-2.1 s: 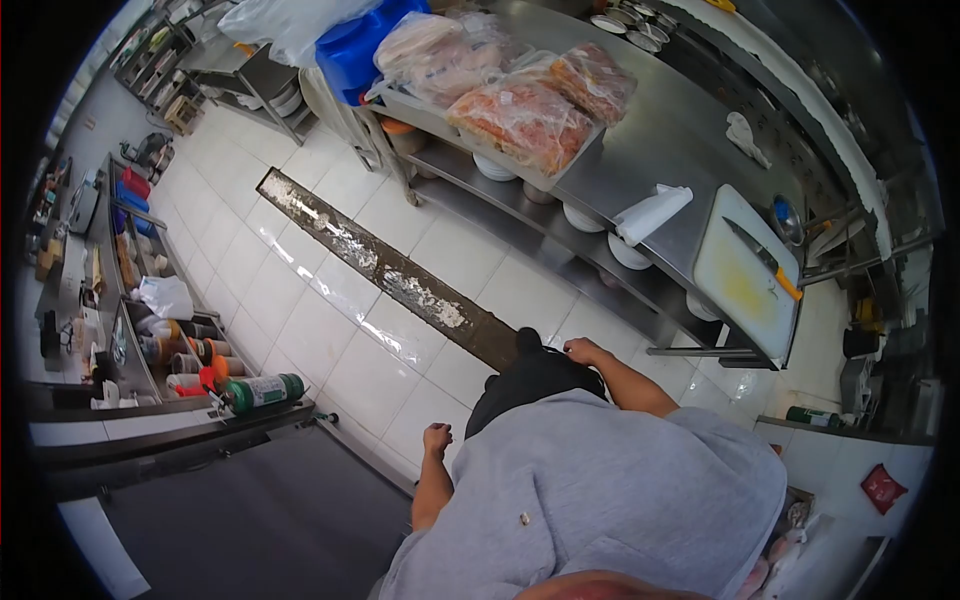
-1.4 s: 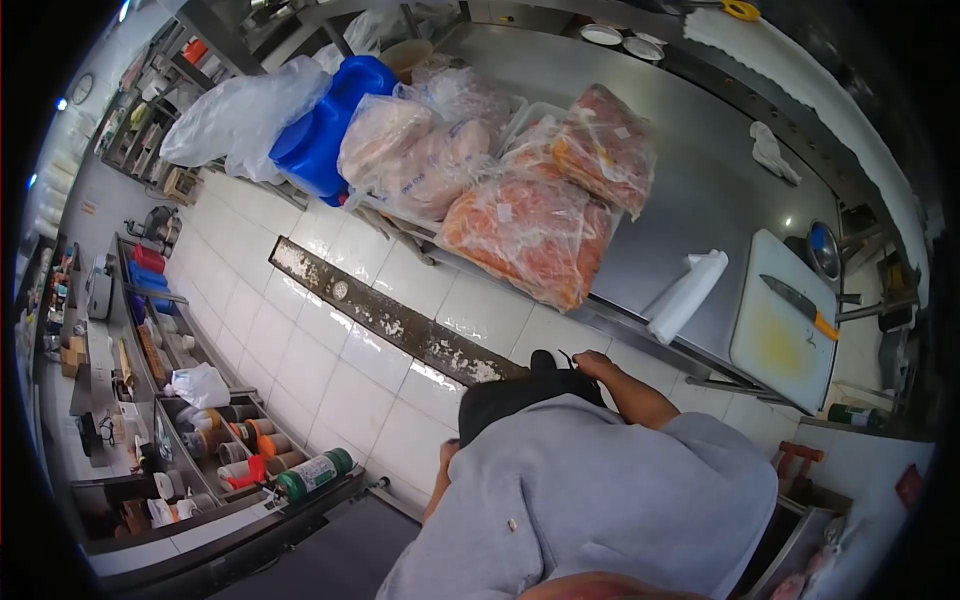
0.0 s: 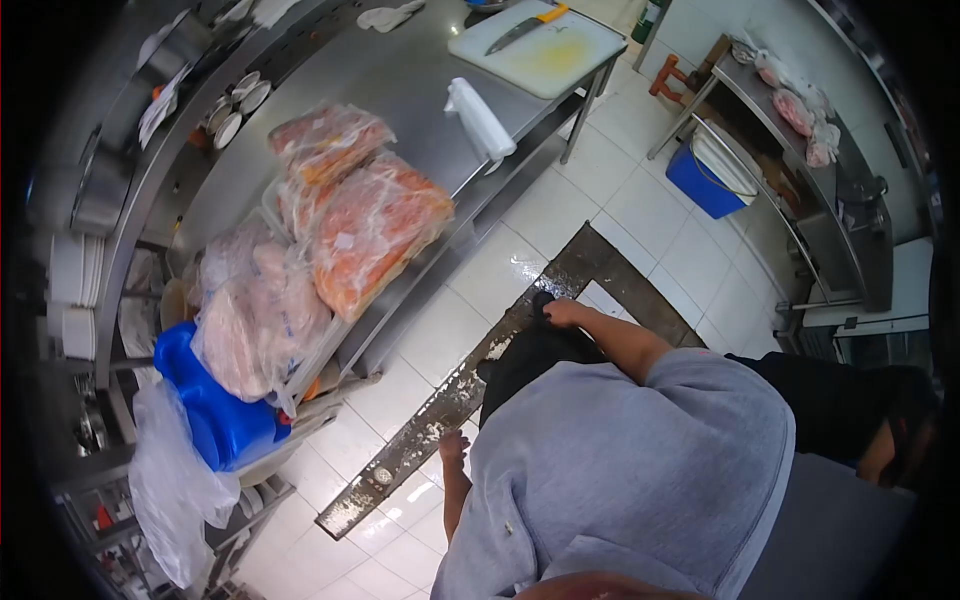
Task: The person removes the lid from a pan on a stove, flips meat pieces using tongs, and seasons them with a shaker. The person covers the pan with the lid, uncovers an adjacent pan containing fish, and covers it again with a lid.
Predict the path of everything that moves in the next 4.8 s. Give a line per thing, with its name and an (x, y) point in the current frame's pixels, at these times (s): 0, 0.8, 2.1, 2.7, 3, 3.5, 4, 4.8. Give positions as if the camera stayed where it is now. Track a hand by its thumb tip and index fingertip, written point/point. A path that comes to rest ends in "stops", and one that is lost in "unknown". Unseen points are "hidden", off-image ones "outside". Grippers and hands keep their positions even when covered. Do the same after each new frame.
left hand: (462, 432)/(466, 435) (559, 275)/(554, 279) (650, 66)/(643, 66) (595, 34)/(589, 38) (573, 22)/(566, 25) (552, 11)/(549, 16) (537, 10)/(538, 14) outside
right hand: (551, 321)/(549, 318) (668, 250)/(667, 252) (694, 79)/(688, 80) (666, 53)/(665, 56) (653, 72)/(653, 76) (614, 14)/(612, 15) outside outside

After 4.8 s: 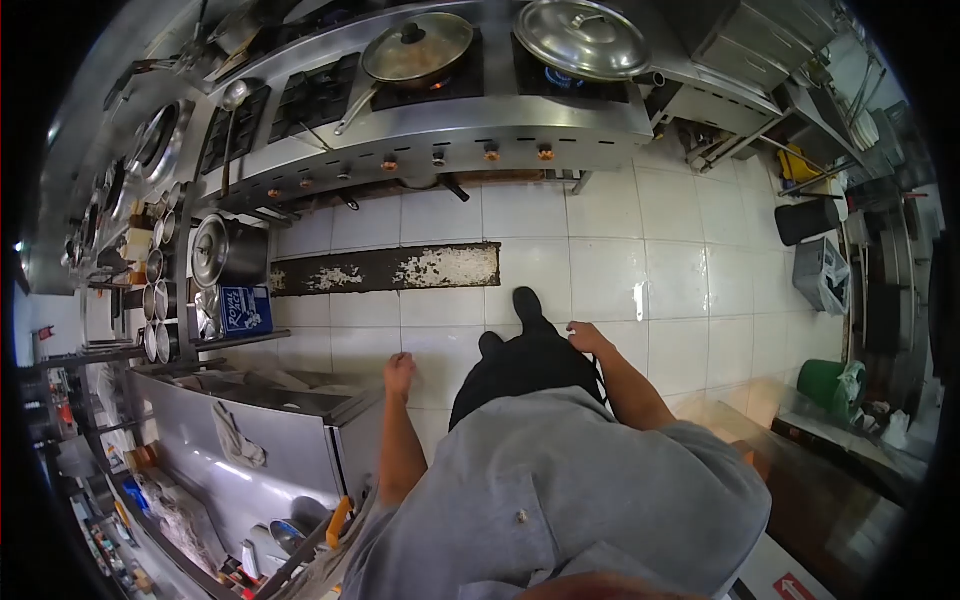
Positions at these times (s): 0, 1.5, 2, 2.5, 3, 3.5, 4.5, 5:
left hand: (410, 356)/(413, 358) (608, 281)/(568, 235) (796, 291)/(843, 239) (750, 198)/(771, 154) (843, 222)/(850, 204) (807, 215)/(800, 191) unknown
right hand: (570, 333)/(569, 326) (570, 276)/(570, 274) (578, 279)/(579, 279) unknown

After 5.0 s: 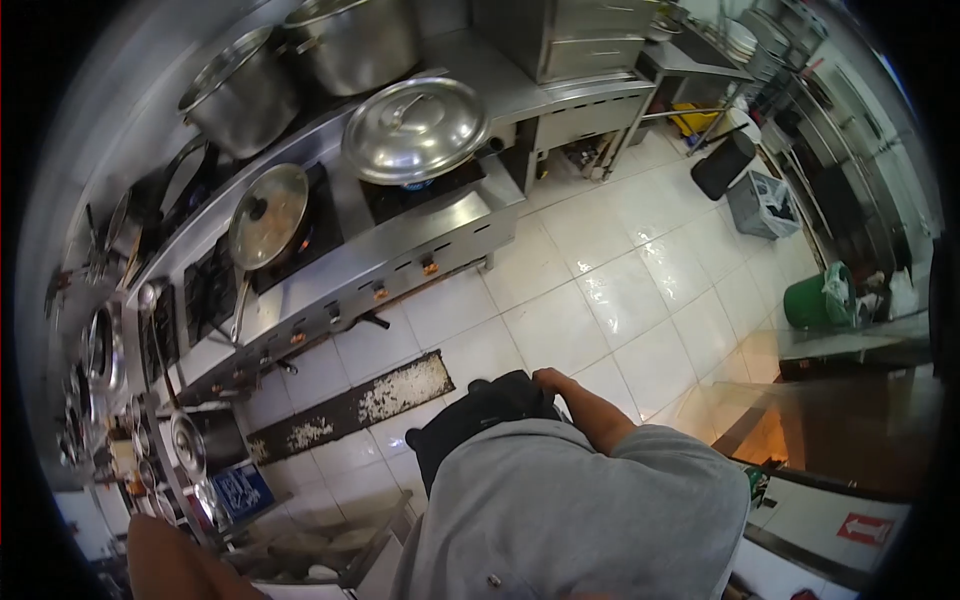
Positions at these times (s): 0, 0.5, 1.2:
right hand: (532, 392)/(536, 385) (518, 379)/(517, 374) (424, 388)/(424, 390)

